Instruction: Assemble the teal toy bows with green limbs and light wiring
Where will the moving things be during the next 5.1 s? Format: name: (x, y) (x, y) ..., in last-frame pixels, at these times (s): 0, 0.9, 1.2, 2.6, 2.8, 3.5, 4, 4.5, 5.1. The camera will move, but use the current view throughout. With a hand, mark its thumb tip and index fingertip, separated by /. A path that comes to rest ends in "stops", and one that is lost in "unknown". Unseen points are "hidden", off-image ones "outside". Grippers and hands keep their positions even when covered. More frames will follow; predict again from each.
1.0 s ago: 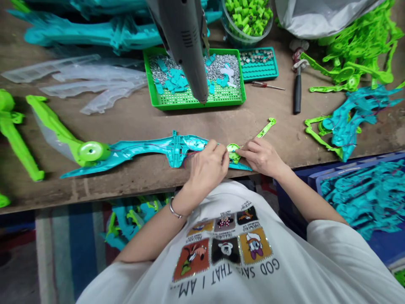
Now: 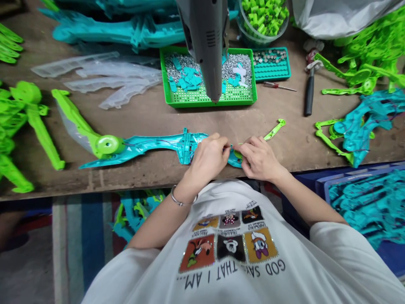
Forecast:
translucent blade insert: hidden hidden hidden hidden hidden hidden (302, 59) (284, 101) (255, 155)
thin red and blue light wire: (230, 147) (226, 145) (229, 139) hidden hidden hidden hidden hidden (205, 153)
bunch of translucent blade inserts: hidden hidden hidden hidden hidden hidden (328, 27) (297, 57) (297, 57)
left hand: (225, 147)/(227, 151) (219, 143)/(221, 145) (218, 143)/(221, 142) (222, 142)/(225, 145) (222, 142)/(225, 146) (222, 141)/(227, 146) (224, 142)/(227, 146) (225, 142)/(226, 148) (248, 163)/(248, 142)
right hand: (244, 158)/(234, 151) (239, 158)/(228, 152) (239, 158)/(227, 152) (318, 44)/(314, 38) (329, 16)/outside (331, 7)/outside (304, 67)/(305, 38) (286, 111)/(283, 93) (263, 161)/(255, 146)

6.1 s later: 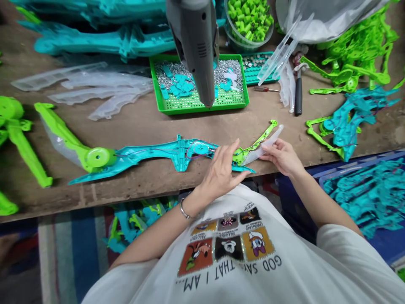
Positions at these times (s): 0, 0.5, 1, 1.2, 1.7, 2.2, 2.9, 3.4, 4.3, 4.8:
green limb cover half: (332, 89) (332, 89) (332, 89) (332, 89) (335, 81) (308, 121) (260, 141) (260, 141) (262, 140) (263, 138)
left hand: (249, 171)/(241, 140) (246, 164)/(252, 153) (244, 162)/(252, 152) (245, 162)/(253, 152) (246, 164)/(250, 140) (251, 169)/(242, 135) (251, 162)/(253, 143) (251, 158)/(252, 142) (250, 162)/(256, 147) (253, 166)/(252, 138)
right hand: (262, 147)/(264, 143) (258, 139)/(267, 143) (267, 126)/(278, 130) (300, 95)/(301, 100) (327, 88)/(327, 80) (343, 91)/(349, 78) (274, 120)/(275, 120) (272, 120)/(275, 120) (267, 127)/(268, 130) (257, 140)/(259, 138)

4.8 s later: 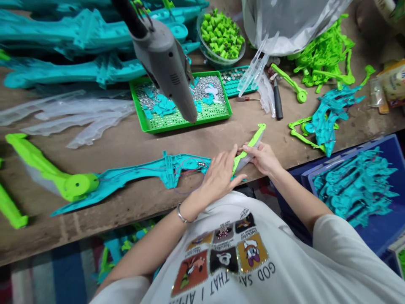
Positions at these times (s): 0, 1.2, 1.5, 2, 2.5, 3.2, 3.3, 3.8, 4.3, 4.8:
teal toy bow body with green limb: (169, 168) (161, 166) (160, 166) (156, 162) (132, 155) (129, 158) (126, 158) (125, 158) (131, 158) (134, 157)
translucent blade insert: (251, 154) (256, 146) (249, 141) (241, 147) (229, 157) (220, 152) (217, 155) (215, 152) (217, 153) (219, 151)
green limb cover half: (248, 146) (238, 145) (227, 144) (212, 154) (201, 158) (183, 153) (172, 158) (165, 149) (175, 147) (172, 155)
gray electric screwdriver: (170, 72) (170, 72) (170, 72) (170, 72) (170, 72) (170, 72) (170, 72) (196, 59) (203, 71) (190, 102)
left hand: (244, 174)/(239, 147) (233, 169)/(228, 161) (228, 160)/(228, 158) (221, 162)/(223, 161) (207, 169)/(209, 167) (195, 156)/(202, 151) (198, 164)/(202, 156) (208, 173)/(186, 156) (210, 171)/(190, 152) (210, 165)/(200, 151)
right hand: (243, 148)/(246, 145) (237, 156)/(241, 146) (226, 170)/(228, 161) (220, 168)/(221, 163) (242, 123)/(244, 124) (229, 116)/(238, 100) (199, 127)/(211, 90) (174, 78)/(188, 69) (181, 84)/(189, 83) (178, 111)/(185, 103)

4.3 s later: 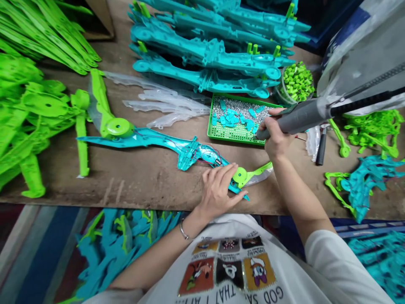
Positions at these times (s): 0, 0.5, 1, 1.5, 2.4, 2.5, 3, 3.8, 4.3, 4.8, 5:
green limb cover half: (258, 172) (256, 172) (243, 177) (251, 176) (258, 171) (258, 171) (257, 172) (260, 170) stops
gray electric screwdriver: (299, 118) (317, 157) (317, 163) (317, 168) (322, 122) (329, 125) (328, 164) (326, 122) (306, 119) (307, 120) (304, 117)
left hand: (245, 190)/(237, 167) (247, 185)/(244, 169) stops
right hand: (267, 116)/(269, 115) (279, 148)/(282, 141) unknown

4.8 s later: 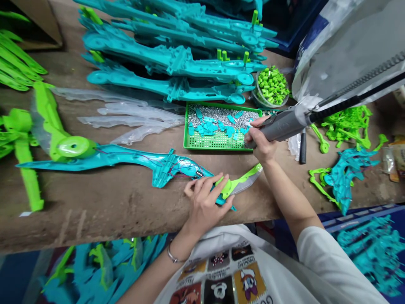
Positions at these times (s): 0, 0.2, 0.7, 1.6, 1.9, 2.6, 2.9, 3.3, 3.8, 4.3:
teal toy bow body with green limb: (165, 167) (165, 167) (166, 167) (166, 168) (162, 171) (203, 185) (213, 190) (215, 192) stops
translucent blade insert: (248, 183) (248, 183) (249, 182) (249, 186) (244, 191) (279, 179) (283, 182) stops
green limb cover half: (244, 178) (244, 178) (245, 178) (245, 180) (240, 186) (274, 175) (278, 178) stops
gray electric screwdriver: (282, 125) (279, 122) (330, 143) (308, 138) (273, 131) (238, 117) stops
thin red and blue light wire: hidden hidden hidden hidden (185, 177) (185, 177) (233, 195) (228, 192) (233, 177) (230, 178)
left hand: (229, 193)/(229, 178) (229, 193)/(229, 178) (230, 193)/(229, 178) (232, 195)/(230, 178) (191, 194)/(185, 182) (205, 207)/(204, 196) (212, 210)/(212, 198) (213, 203)/(212, 195) (215, 191)/(232, 181) (220, 187)/(222, 184)
right hand: (251, 127)/(252, 126) (247, 126)/(250, 124) (292, 140)/(293, 136) (272, 153)/(274, 133) (242, 149)/(252, 127) (251, 197)/(252, 198) (243, 199)/(239, 196) (235, 193)/(235, 190) (233, 205)/(231, 202) (238, 204)/(234, 194)

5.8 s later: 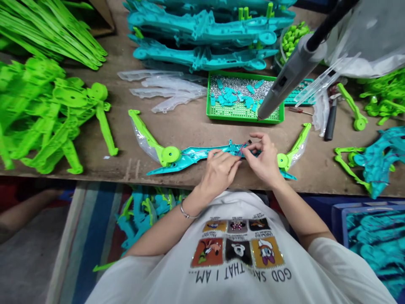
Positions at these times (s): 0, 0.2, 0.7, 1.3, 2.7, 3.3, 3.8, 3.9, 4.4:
left hand: (239, 162)/(240, 161) (243, 160)/(242, 162) (234, 149)/(245, 137) (239, 150)/(242, 138) (239, 152)/(242, 153) (237, 157)/(245, 154) (237, 173)/(244, 153) stops
right hand: (244, 149)/(249, 137) (244, 156)/(246, 139) (252, 150)/(250, 147) (242, 146)/(244, 147) (251, 147)/(249, 153) (251, 146)/(246, 149) (249, 146)/(241, 143) (248, 145)/(243, 138) (245, 148)/(243, 146)

